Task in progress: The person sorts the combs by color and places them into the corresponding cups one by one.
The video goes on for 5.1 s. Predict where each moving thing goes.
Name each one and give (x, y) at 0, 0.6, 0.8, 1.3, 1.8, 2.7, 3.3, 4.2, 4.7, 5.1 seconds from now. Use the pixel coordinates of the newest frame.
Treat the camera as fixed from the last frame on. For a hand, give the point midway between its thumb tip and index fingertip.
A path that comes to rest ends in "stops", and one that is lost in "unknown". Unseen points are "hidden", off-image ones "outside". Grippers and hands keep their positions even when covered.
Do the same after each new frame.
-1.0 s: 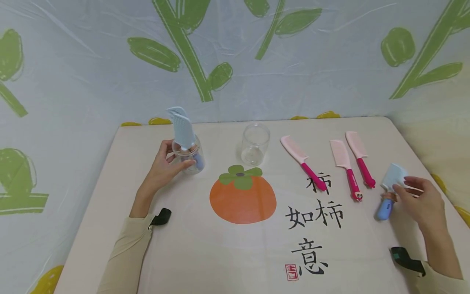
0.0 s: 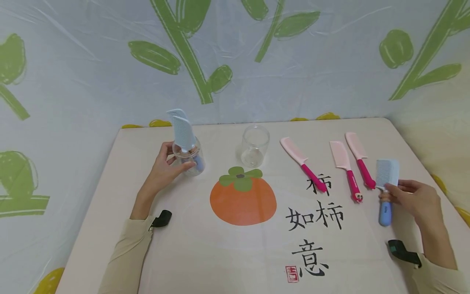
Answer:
light blue comb with blue handle: (386, 189) (391, 182) (392, 178) (383, 163) (366, 158) (335, 146) (316, 144) (292, 137) (275, 132) (259, 131)
right hand: (406, 185) (411, 175) (412, 171) (399, 158) (380, 152) (350, 144) (331, 141) (308, 133) (291, 130) (273, 130)

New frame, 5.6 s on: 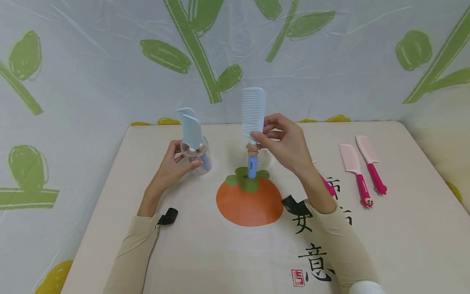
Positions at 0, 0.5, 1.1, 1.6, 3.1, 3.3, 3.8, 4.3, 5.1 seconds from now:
light blue comb with blue handle: (253, 132) (241, 128) (236, 118) (226, 115) (194, 134) (192, 137) (192, 136) (192, 136) (193, 145)
right hand: (265, 131) (253, 128) (247, 120) (237, 117) (206, 131) (202, 135) (202, 135) (201, 135) (203, 145)

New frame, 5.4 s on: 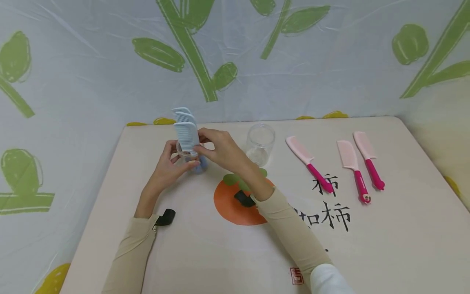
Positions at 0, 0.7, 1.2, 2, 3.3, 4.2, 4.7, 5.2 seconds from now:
left hand: (197, 153) (197, 153) (197, 153) (197, 154) (191, 162) (210, 173) (225, 172) (236, 167)
right hand: (201, 145) (213, 146) (228, 149) (250, 154) (290, 156) (318, 152) stops

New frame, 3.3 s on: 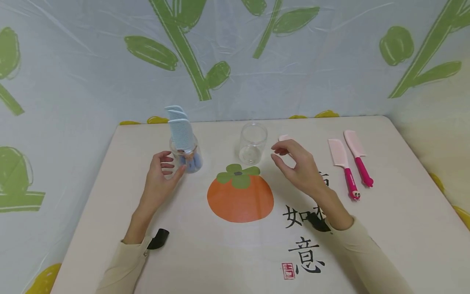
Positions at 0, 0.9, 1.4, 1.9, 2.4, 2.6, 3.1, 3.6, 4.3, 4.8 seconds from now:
pink comb with magenta handle: (283, 138) (283, 138) (283, 138) (283, 138) (283, 138) (283, 138) (300, 162) (298, 161) (302, 158) (302, 153)
left hand: (185, 160) (203, 172) (218, 170) (229, 165) (239, 158) (243, 154) (250, 150) (256, 146) stops
right hand: (282, 154) (309, 150) (315, 148) (312, 148) (306, 152) (303, 155) (303, 158) (301, 160) (304, 155) (306, 148)

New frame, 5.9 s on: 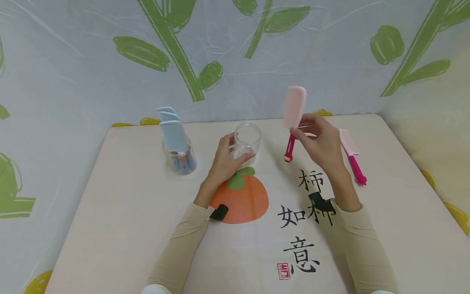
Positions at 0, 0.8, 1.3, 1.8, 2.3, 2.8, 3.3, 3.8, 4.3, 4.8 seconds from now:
pink comb with magenta handle: (293, 125) (293, 95) (274, 98) (263, 107) (255, 117) (249, 124) (247, 130) (251, 129) stops
right hand: (304, 124) (301, 99) (283, 102) (272, 111) (265, 117) (257, 124) (259, 123) (265, 122) (268, 126) (282, 127)

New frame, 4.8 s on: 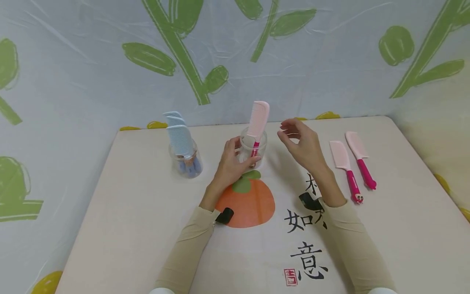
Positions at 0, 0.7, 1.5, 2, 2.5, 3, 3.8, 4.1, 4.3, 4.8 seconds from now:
right hand: (288, 129) (308, 135) (332, 144) (344, 151) (351, 157) (355, 162) (356, 164) (355, 164) (354, 163) (352, 161)

